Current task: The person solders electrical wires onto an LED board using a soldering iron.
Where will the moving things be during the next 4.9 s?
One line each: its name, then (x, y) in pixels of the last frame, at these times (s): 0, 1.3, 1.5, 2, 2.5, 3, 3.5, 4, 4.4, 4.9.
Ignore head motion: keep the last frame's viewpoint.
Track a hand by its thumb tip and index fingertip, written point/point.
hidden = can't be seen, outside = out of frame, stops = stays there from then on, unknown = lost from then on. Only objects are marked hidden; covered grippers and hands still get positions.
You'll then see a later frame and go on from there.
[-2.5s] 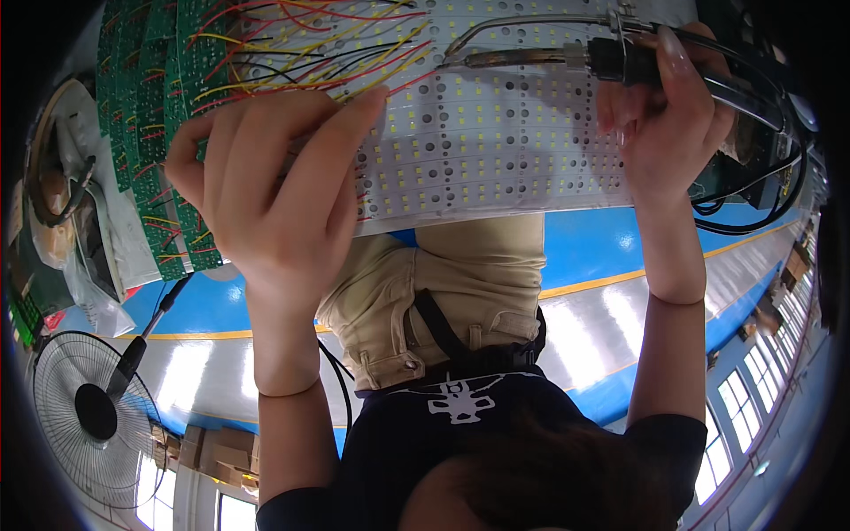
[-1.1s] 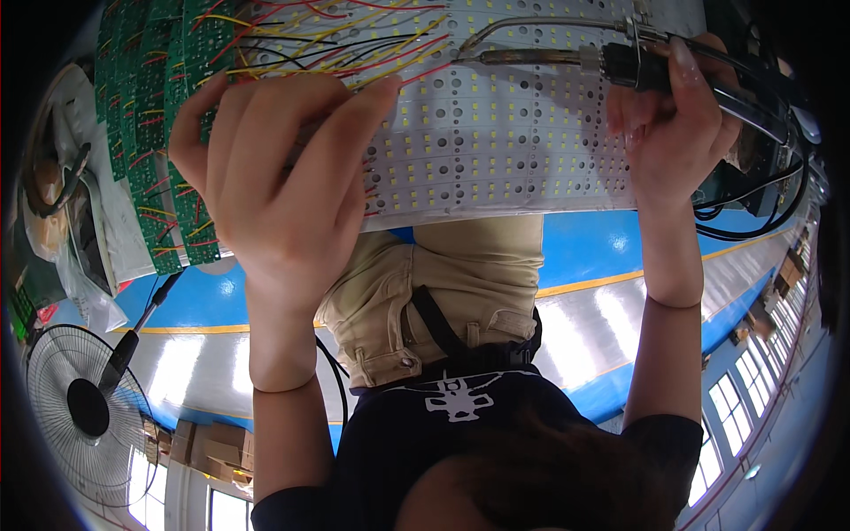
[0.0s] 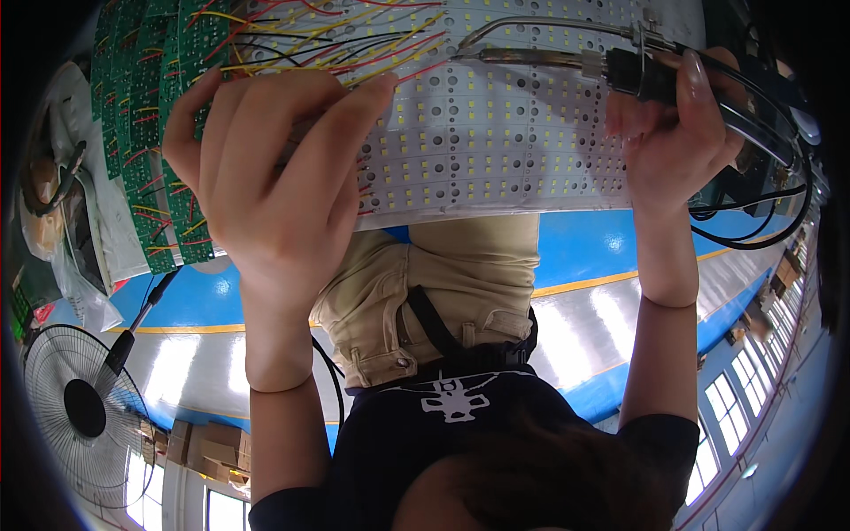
soldering iron with solder feed tube: (640, 74) (624, 54) (613, 53) (612, 56) (615, 66) (620, 65) (622, 65) (628, 69) (624, 70) (661, 54)
red wire: (420, 73) (401, 71) (404, 67) (409, 75) (412, 75) (414, 73) (415, 72) (418, 72) (417, 71) (395, 77)
left hand: (333, 117)/(378, 85) (360, 114)/(354, 95) (367, 89)/(364, 72) (377, 100)/(371, 85) (383, 94)/(371, 89) (375, 95)/(371, 87) (373, 93)/(373, 85) (373, 95)/(373, 87) (376, 96)/(371, 85) (195, 136)/(181, 152)
right hand: (692, 73)/(656, 64) (649, 30)/(640, 43) (640, 25)/(630, 41) (655, 36)/(640, 44) (665, 49)/(648, 47) (671, 55)/(657, 44) (669, 55)/(656, 50) (667, 60)/(655, 55) (674, 58)/(654, 54) (692, 37)/(683, 53)

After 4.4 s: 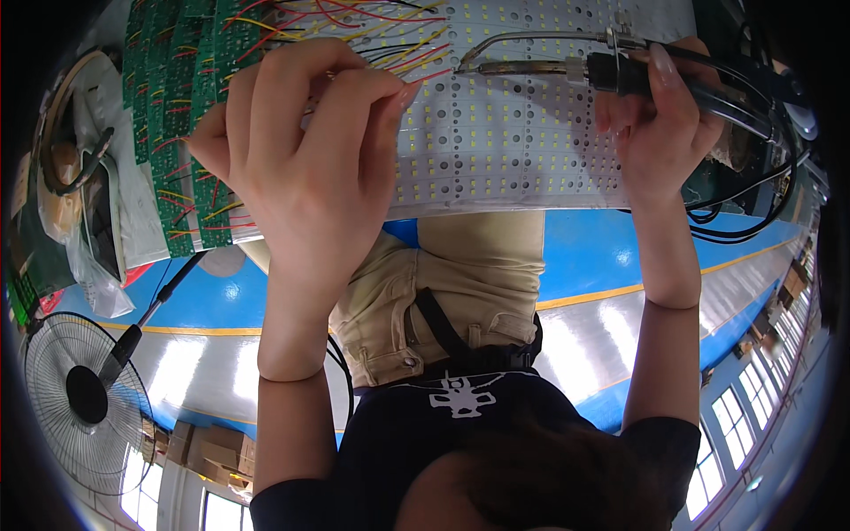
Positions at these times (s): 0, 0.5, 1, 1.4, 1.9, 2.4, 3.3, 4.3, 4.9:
soldering iron with solder feed tube: (619, 74) (651, 57) (622, 39) (606, 35) (609, 31) (607, 34) (634, 28) (631, 25) (624, 28)
green circuit board strip with wires: hidden hidden hidden hidden hidden hidden (183, 239) (96, 333) (195, 211)
red wire: (429, 77) (409, 82) hidden hidden hidden hidden hidden hidden hidden
left hand: (392, 99)/(388, 88) (225, 127)/(210, 141) (213, 95)/(194, 99) (209, 49)/(195, 51) unknown
right hand: (664, 61)/(646, 57) (680, 38)/(673, 55) (645, 19)/(638, 34) (629, 16)/(619, 32) (625, 17)/(621, 32) (624, 17)/(625, 37) (662, 18)/(647, 23) (655, 12)/(643, 19) (661, 19)/(647, 32)

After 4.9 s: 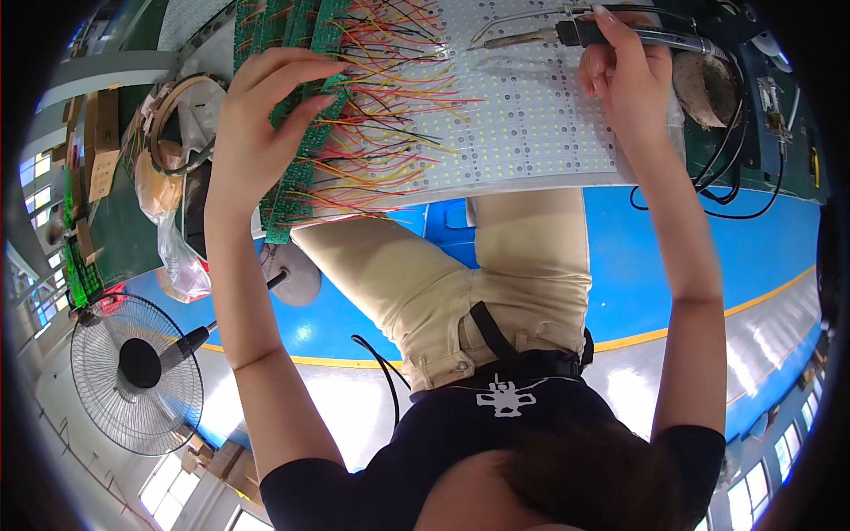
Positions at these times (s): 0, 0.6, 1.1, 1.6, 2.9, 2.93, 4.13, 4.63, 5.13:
soldering iron with solder feed tube: (583, 33) (582, 33) (582, 34) (586, 35) (588, 55) (585, 57) (583, 69) stops
green circuit board strip with wires: (303, 157) (342, 102) (355, 100) (357, 104) (351, 79) (351, 82) stops
left hand: (316, 96)/(340, 62) (366, 93)/(361, 76) (376, 91)/(377, 76) (378, 95)/(372, 85) (426, 117)/(419, 115) stops
right hand: (603, 13)/(603, 30) (606, 11)/(609, 32) (605, 15)/(607, 30) (606, 12)/(608, 31) (609, 30)/(615, 53) (607, 30)/(614, 53) (599, 45)/(608, 63) stops

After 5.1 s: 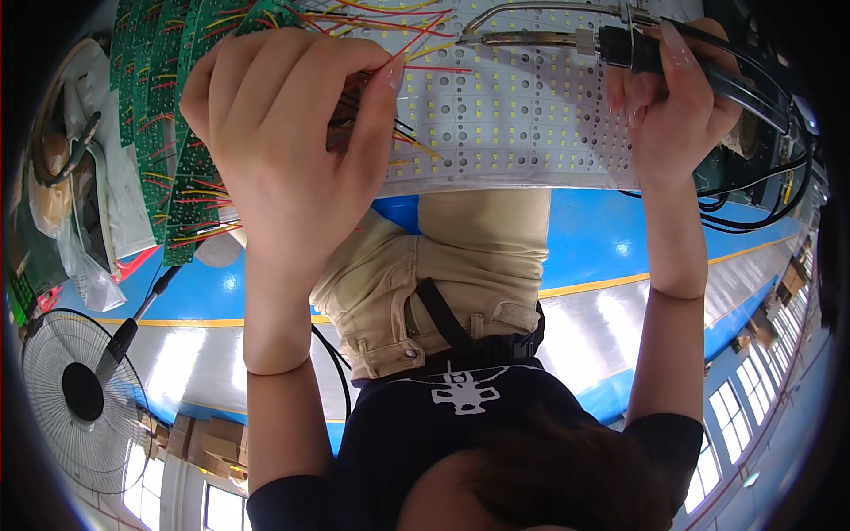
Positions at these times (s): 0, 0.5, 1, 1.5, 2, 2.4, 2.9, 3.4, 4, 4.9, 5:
soldering iron with solder feed tube: (632, 49) (638, 50) (635, 48) (652, 48) (660, 31) (651, 26) (650, 24) (650, 24) (651, 22) (630, 20) (628, 20)
green circuit board strip with wires: (270, 16) (269, 17) (268, 18) (269, 16) (271, 7) (265, 7) (269, 9) (265, 6) (265, 2) (218, 97) (220, 92)
right hand: (671, 38)/(669, 55) (680, 37)/(652, 37) (682, 38)/(649, 36) (698, 42)/(655, 39) (713, 26)/(683, 36) (696, 23)/(669, 33) (698, 18)/(681, 35) (696, 19)/(677, 32) (692, 30)/(674, 40) (697, 127)/(685, 119) (682, 11)/(672, 27)

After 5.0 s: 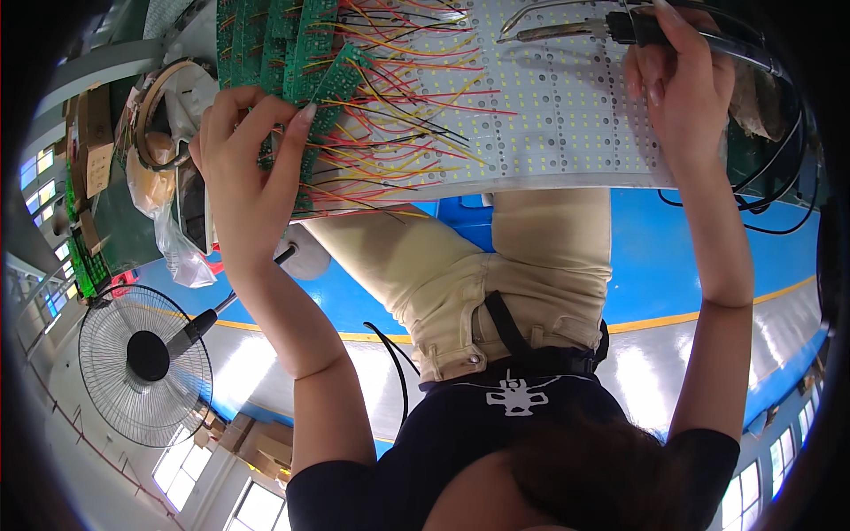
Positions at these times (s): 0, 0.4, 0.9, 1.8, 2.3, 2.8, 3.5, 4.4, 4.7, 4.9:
green circuit board strip with wires: (316, 117) (322, 146) (323, 144) (323, 135) (323, 137) (319, 143) (320, 145) (330, 139) (335, 240) hidden
red wire: hidden hidden hidden hidden hidden hidden hidden (432, 73) (458, 84) (456, 79)
left hand: (308, 117)/(292, 119) (305, 129)/(292, 141) (306, 130)/(291, 137) (368, 113)/(355, 101) (364, 125)/(352, 97) (306, 72)/(301, 59) (347, 68)/(337, 56) (375, 96)/(371, 86) (414, 95)/(416, 88) (416, 96)/(421, 92)
right hand: (672, 4)/(672, 23) (661, 9)/(661, 25) (659, 5)/(665, 29) (661, 5)/(659, 25) (712, 38)/(695, 45) (659, 29)/(652, 38) (660, 4)/(662, 26) outside/(661, 18) outside/(653, 22) outside/(653, 22)

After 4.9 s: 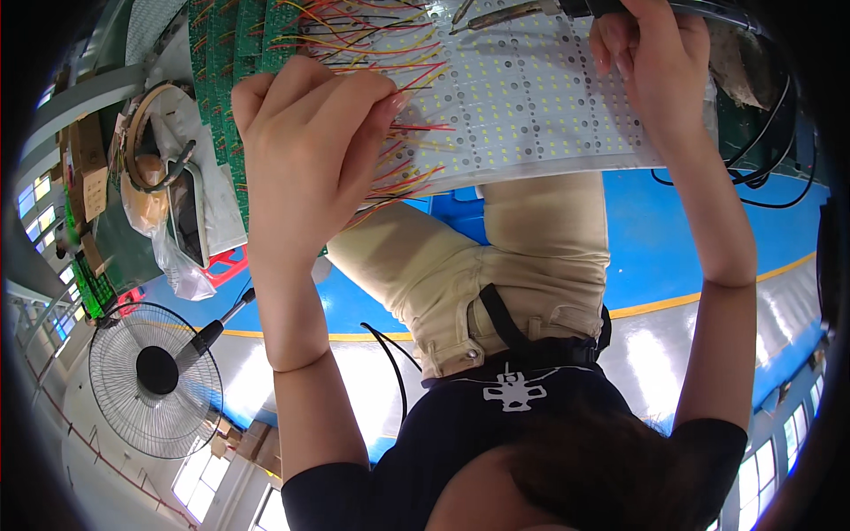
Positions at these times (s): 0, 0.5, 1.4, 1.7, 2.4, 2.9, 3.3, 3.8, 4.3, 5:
soldering iron with solder feed tube: (587, 4) (607, 5) (619, 1) (638, 3) (624, 39) (615, 39) stops
red wire: (421, 77) (426, 80) (425, 71) (434, 75) (453, 89) stops
left hand: (383, 98)/(387, 94) (400, 99)/(397, 90) (394, 98)/(398, 91) (404, 99)/(402, 94) (417, 115)/(426, 103) (415, 113)/(426, 96) stops
right hand: outside outside outside outside/(661, 5) (661, 10)/(626, 22) (655, 15)/(618, 24) (651, 12)/(618, 24) (652, 11)/(622, 26) (648, 13)/(623, 24) (644, 10)/(631, 19)

